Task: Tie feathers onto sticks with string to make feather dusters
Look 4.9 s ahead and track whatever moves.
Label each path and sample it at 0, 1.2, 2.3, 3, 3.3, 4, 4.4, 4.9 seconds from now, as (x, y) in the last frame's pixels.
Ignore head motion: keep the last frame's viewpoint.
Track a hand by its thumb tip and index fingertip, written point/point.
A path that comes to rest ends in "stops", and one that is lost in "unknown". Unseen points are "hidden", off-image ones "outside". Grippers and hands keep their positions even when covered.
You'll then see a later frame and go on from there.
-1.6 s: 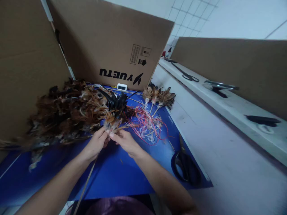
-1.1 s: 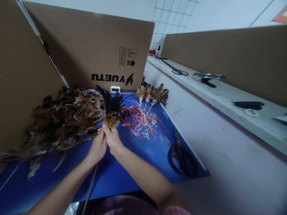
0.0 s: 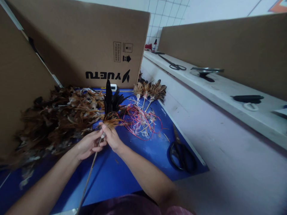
feather duster with black plume on a stick: (105, 130) (106, 133) (105, 134) (89, 126) (89, 126) (89, 127) (90, 127) (91, 128)
long dark brown feather bundle: hidden hidden hidden (117, 110) (122, 107) (133, 99) (138, 99) (143, 100)
left hand: (106, 131)/(106, 135) (112, 138)/(106, 143) (105, 136)/(104, 138) (92, 130)/(95, 135) (91, 129)/(95, 135) (92, 130)/(95, 135) (93, 131)/(94, 137) (94, 131)/(93, 139)
right hand: (102, 124)/(97, 127) (104, 124)/(100, 131) (103, 125)/(98, 136) (123, 105)/(119, 106) unknown

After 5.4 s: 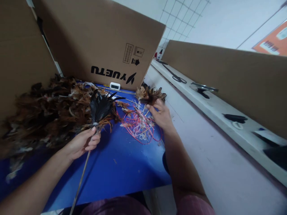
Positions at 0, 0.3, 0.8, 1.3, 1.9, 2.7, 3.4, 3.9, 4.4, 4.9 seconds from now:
long dark brown feather bundle: (154, 100) (157, 97) (108, 119) (104, 118) (104, 117) (100, 112) hidden hidden hidden hidden
feather tuft with red string: hidden hidden hidden hidden hidden (121, 107) (102, 121) (97, 128) (98, 128) (98, 120)
left hand: (98, 128)/(95, 135) (99, 129)/(97, 135) (102, 131)/(103, 138) (101, 130)/(103, 137) (102, 130)/(100, 138) (96, 124)/(93, 134) (101, 129)/(96, 135) (103, 133)/(97, 137) (100, 128)/(97, 136) (98, 127)/(94, 136)
right hand: (147, 105)/(144, 105) (143, 111)/(139, 109) (100, 129)/(104, 133) (100, 126)/(104, 129) (105, 122)/(108, 125) (118, 102)/(119, 103) (108, 116)/(103, 119) (98, 126)/(96, 131) (97, 127)/(96, 130) (121, 118)/(118, 118)

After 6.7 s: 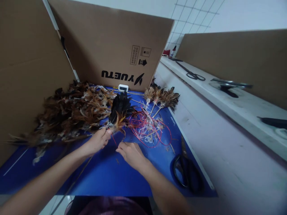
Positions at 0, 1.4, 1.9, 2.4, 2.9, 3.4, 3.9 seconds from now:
feather duster with black plume on a stick: (111, 127) (112, 132) (114, 135) (113, 136) (113, 135) (111, 137) (110, 135)
left hand: (113, 129)/(109, 136) (109, 140)/(109, 136) (113, 139)/(115, 135) (114, 132)/(115, 140) (115, 134)/(113, 141) (115, 137)/(110, 144) (115, 139)/(107, 143)
right hand: (116, 150)/(119, 151) (111, 124)/(110, 127) (115, 125)/(114, 132) (112, 124)/(110, 130) (112, 124)/(110, 131) (109, 126)/(108, 134) (108, 127)/(104, 132)

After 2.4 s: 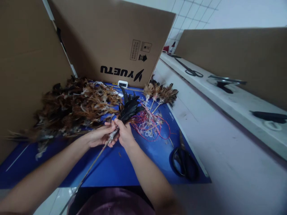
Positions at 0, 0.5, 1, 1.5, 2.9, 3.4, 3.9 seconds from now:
feather duster with black plume on a stick: (116, 131) (115, 130) (114, 132) (113, 129) (104, 125) (101, 127) (92, 116)
feather tuft with red string: hidden hidden hidden hidden (107, 131) (104, 135) (101, 122)
left hand: (116, 126)/(118, 134) (118, 128)/(115, 136) (118, 132)/(112, 138) (117, 133)/(109, 137) (104, 127)/(99, 137) (101, 129)/(96, 140) (94, 117)/(94, 124)
right hand: (115, 119)/(113, 125) (114, 119)/(112, 126) (112, 121)/(111, 128) (111, 122)/(107, 127) (109, 119)/(109, 123) (95, 116)/(95, 115) unknown

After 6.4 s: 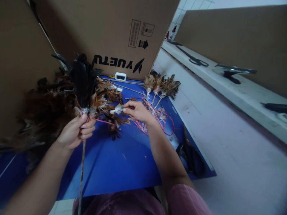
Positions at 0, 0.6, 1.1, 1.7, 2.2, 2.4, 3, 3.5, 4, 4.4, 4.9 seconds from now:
feather duster with black plume on a stick: (85, 112) (100, 119) (101, 119) (102, 120) (101, 120) (95, 117) (86, 112) (94, 118) (95, 121) stops
feather tuft with red string: (97, 119) (109, 127) (109, 128) (111, 129) (109, 128) (107, 124) (97, 120) hidden hidden hidden (110, 132)
orange-brown feather tuft with white base: (120, 109) (109, 111) (109, 111) (107, 112) (107, 112) (101, 108) (91, 102) hidden hidden hidden hidden
brown and black feather tuft: hidden hidden hidden hidden hidden (112, 116) (110, 115) (100, 116) (100, 114) stops
left hand: (87, 115)/(92, 120) (103, 121)/(98, 127) (104, 121)/(103, 129) (106, 123)/(101, 130) (104, 123)/(97, 130) (101, 120)/(93, 128) (91, 115)/(84, 123) (99, 120)/(95, 129) (102, 123)/(102, 129) (103, 125)/(99, 130) (96, 127)/(100, 128)
right hand: (123, 110)/(124, 111) (117, 110)/(109, 111) (118, 111)/(109, 114) (112, 115)/(108, 117) (124, 108)/(120, 105) (121, 129)/(119, 129) (107, 130)/(106, 131) (101, 123)/(104, 120) (99, 117)/(104, 118) (101, 118)/(106, 119) (103, 116)/(107, 120)

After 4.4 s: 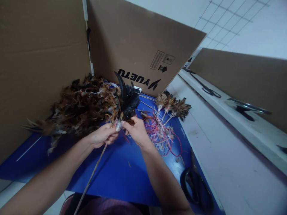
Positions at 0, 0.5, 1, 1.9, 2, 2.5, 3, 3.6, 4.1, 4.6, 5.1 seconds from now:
feather duster with black plume on a stick: (117, 124) (116, 124) (117, 123) (118, 123) (116, 121) (110, 115) (111, 116) (115, 121) (116, 124) stops
feather tuft with red string: hidden (126, 136) (126, 136) (127, 133) (125, 130) (118, 124) (119, 126) (123, 134) (123, 135) (125, 139) (125, 135)
small golden feather tuft: hidden hidden hidden hidden hidden (131, 123) (138, 125) (119, 119) (115, 120) (113, 120) (115, 113)
left hand: (121, 128)/(115, 132) (116, 128)/(118, 130) (119, 124)/(118, 129) (121, 125)/(115, 129) (119, 123)/(112, 128) (114, 116)/(105, 124) (116, 118)/(107, 124) (121, 124)/(114, 129) stops
right hand: (121, 121)/(124, 123) (122, 120)/(124, 125) (122, 121)/(123, 123) (128, 121)/(132, 116) (133, 121)/(135, 117) (129, 126)/(129, 126) (137, 125)/(139, 121) (124, 117)/(119, 121) (118, 117)/(119, 125) (116, 119)/(118, 124) (133, 130)/(131, 132)

